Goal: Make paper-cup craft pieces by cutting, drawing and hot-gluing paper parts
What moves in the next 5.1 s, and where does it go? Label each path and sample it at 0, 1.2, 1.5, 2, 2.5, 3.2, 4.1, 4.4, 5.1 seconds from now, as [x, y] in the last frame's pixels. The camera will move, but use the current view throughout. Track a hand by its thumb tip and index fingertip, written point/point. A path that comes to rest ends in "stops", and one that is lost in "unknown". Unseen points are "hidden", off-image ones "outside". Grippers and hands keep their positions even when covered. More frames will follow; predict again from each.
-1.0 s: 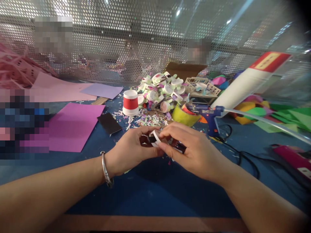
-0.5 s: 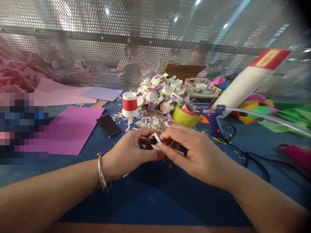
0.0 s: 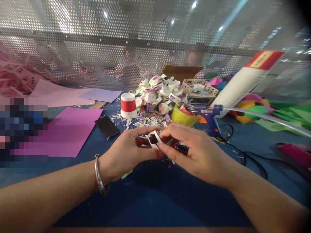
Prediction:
small white and black paper craft piece: [154, 139] [153, 137] [151, 135] [152, 137] [151, 140] [155, 145] [156, 146] [155, 144] [155, 147]
dark marker pen: [181, 148] [176, 148] [176, 149] [176, 150] [174, 152] [178, 152] [179, 155] stops
left hand: [168, 155]/[169, 130] [160, 149]/[161, 126] [157, 142]/[157, 125] [158, 141]/[164, 127] [155, 142]/[161, 141] [162, 148]/[165, 146] [165, 147]/[162, 145] [162, 153]/[162, 145] [159, 150]/[160, 155]
right hand: [163, 145]/[162, 145] [158, 146]/[164, 150] [161, 145]/[160, 149] [160, 148]/[158, 152] [160, 149]/[161, 155] [161, 154]/[163, 156] [164, 156]/[166, 157] [164, 159]/[166, 161] [164, 159]/[164, 158]

